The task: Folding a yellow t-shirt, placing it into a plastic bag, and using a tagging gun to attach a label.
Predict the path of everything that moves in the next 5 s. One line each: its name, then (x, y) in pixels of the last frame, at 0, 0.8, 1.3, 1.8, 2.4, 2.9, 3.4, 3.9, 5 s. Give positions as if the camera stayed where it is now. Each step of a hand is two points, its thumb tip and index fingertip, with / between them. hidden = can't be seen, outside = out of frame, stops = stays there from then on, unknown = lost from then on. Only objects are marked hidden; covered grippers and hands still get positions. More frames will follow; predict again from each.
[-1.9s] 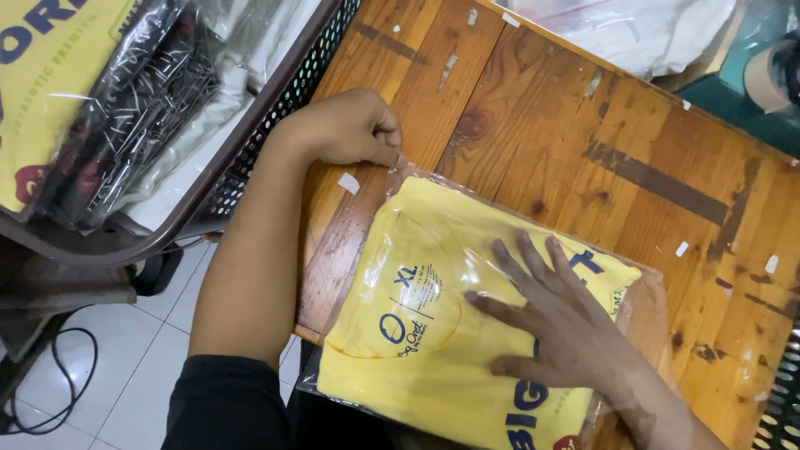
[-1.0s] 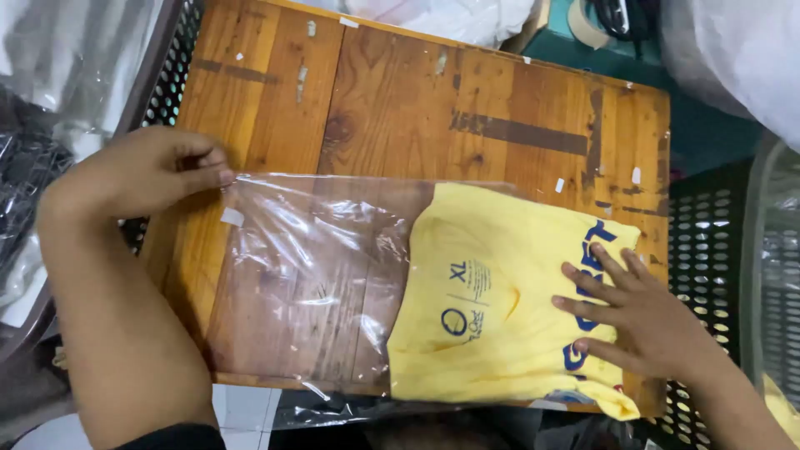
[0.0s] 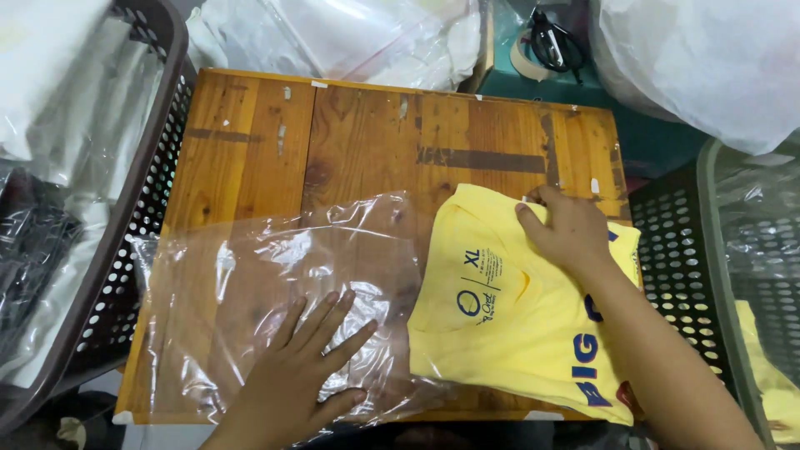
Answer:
yellow folded t-shirt: (522, 300) (530, 274) (538, 258) (538, 258) (535, 261) (533, 255) stops
clear plastic bag: (281, 319) (259, 291) stops
left hand: (369, 390)/(375, 323) (454, 194)/(452, 189) (453, 187)/(454, 174) (465, 185)/(463, 175) (456, 179)/(460, 174) (452, 179)/(454, 163) (452, 178)/(448, 163) (458, 193)/(459, 176) (467, 198)/(463, 172)
right hand: (523, 202)/(531, 204) (465, 183)/(458, 171) (472, 156)/(476, 177) (477, 157)/(473, 180) (471, 163)/(468, 177) (462, 175)/(460, 168) (462, 175)/(459, 173) stops

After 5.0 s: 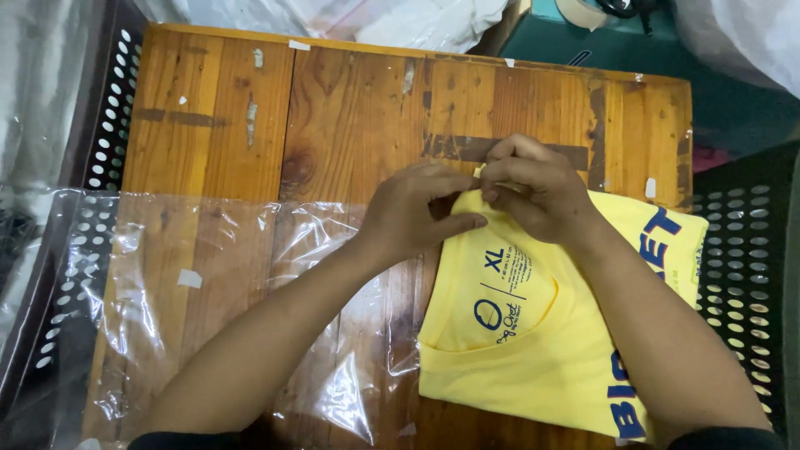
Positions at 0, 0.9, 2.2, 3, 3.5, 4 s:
yellow folded t-shirt: (556, 306) (558, 304) (555, 279) (552, 286) (547, 279) (549, 279)
small black thread snips: outside outside outside (502, 196) (492, 193) (487, 192)
left hand: (482, 221)/(479, 184) (471, 213)/(476, 185) stops
right hand: (480, 189)/(475, 187) (491, 186)/(488, 179) outside (513, 147)/(522, 186) (505, 141)/(530, 191) (504, 137)/(530, 190)

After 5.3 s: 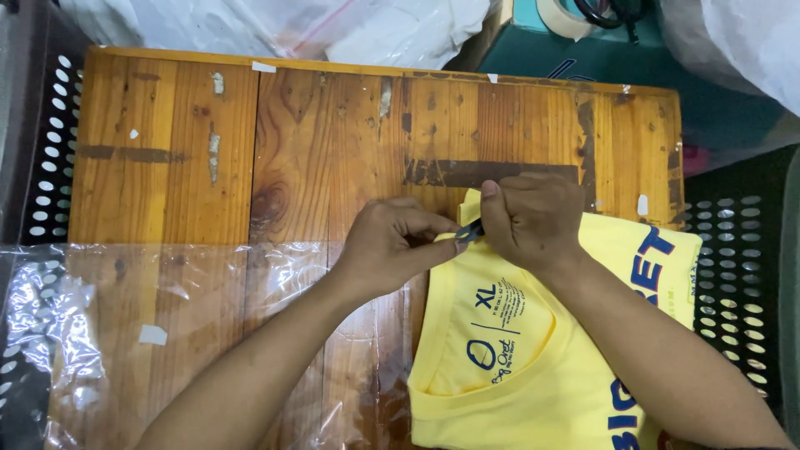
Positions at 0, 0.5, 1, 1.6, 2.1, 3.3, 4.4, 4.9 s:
right hand: (489, 177)/(519, 231) (476, 189)/(499, 228) (479, 186)/(506, 235) (472, 200)/(501, 236) (472, 193)/(506, 236) (483, 176)/(517, 226) stops

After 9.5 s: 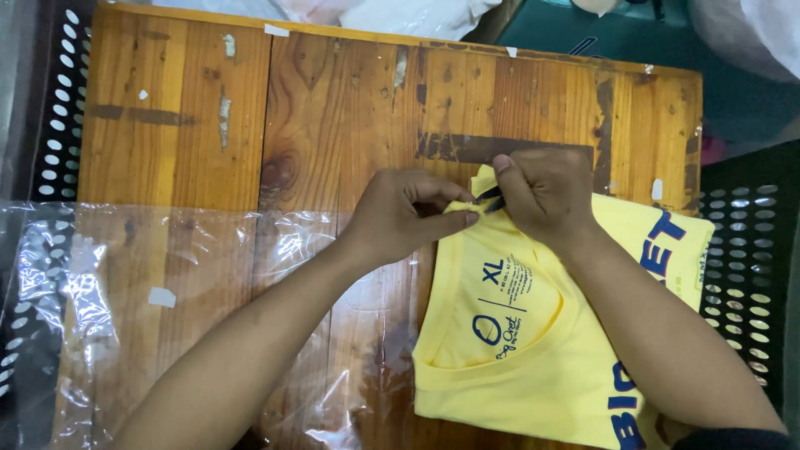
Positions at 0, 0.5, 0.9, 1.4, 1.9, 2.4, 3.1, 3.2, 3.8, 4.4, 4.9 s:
yellow folded t-shirt: (556, 307) (554, 307) (553, 308) (547, 305) (547, 304) (548, 303) (559, 307) (561, 308) (570, 318) stops
small black thread snips: (491, 199) (483, 202) (485, 200) (477, 203) (484, 202) (480, 201) (523, 160) (524, 161) (525, 176) stops
left hand: (467, 219)/(471, 199) (467, 218)/(470, 196) (466, 220)/(466, 199) (464, 216)/(466, 200) (463, 217)/(463, 199) (464, 217)/(466, 199) (459, 184)/(463, 178) (461, 183)/(464, 175) (469, 199)/(471, 186) (456, 192)/(459, 181) (446, 172)/(453, 174)
right hand: (500, 148)/(530, 203) (496, 152)/(531, 205) (495, 152)/(532, 201) (491, 154)/(530, 201) (497, 153)/(532, 201) (499, 146)/(530, 201) (516, 171)/(514, 175) (475, 191)/(513, 174) (477, 190)/(517, 192) (478, 198)/(520, 187) (485, 175)/(522, 186)

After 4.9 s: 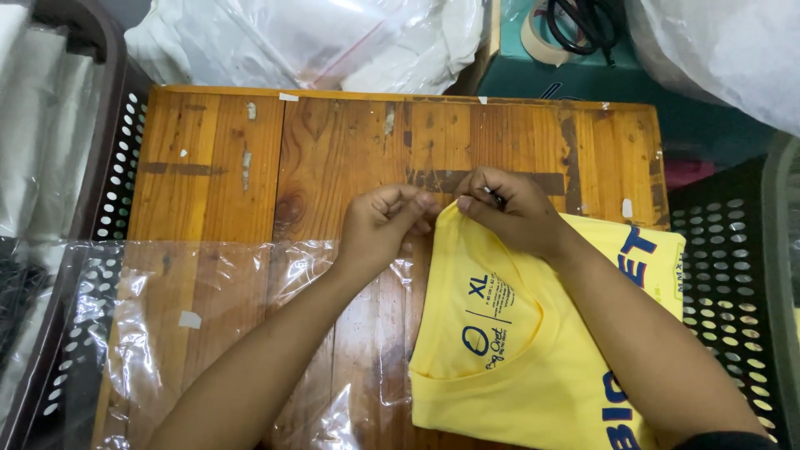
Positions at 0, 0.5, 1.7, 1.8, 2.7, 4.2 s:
yellow folded t-shirt: (542, 321) (546, 324) (524, 307) (524, 307) (518, 306) (518, 305)
small black thread snips: (492, 196) (492, 199) (517, 234) (511, 234) (468, 222) (466, 224)
left hand: (425, 200)/(432, 202) (398, 182)/(395, 118) (443, 217)/(442, 190) (442, 216)/(441, 190) (439, 218)/(441, 198) (441, 226)/(444, 207)
right hand: (457, 200)/(488, 208) (455, 204)/(483, 212) (453, 218)/(501, 231) (450, 218)/(497, 232) (475, 188)/(501, 222) (467, 184)/(503, 213)

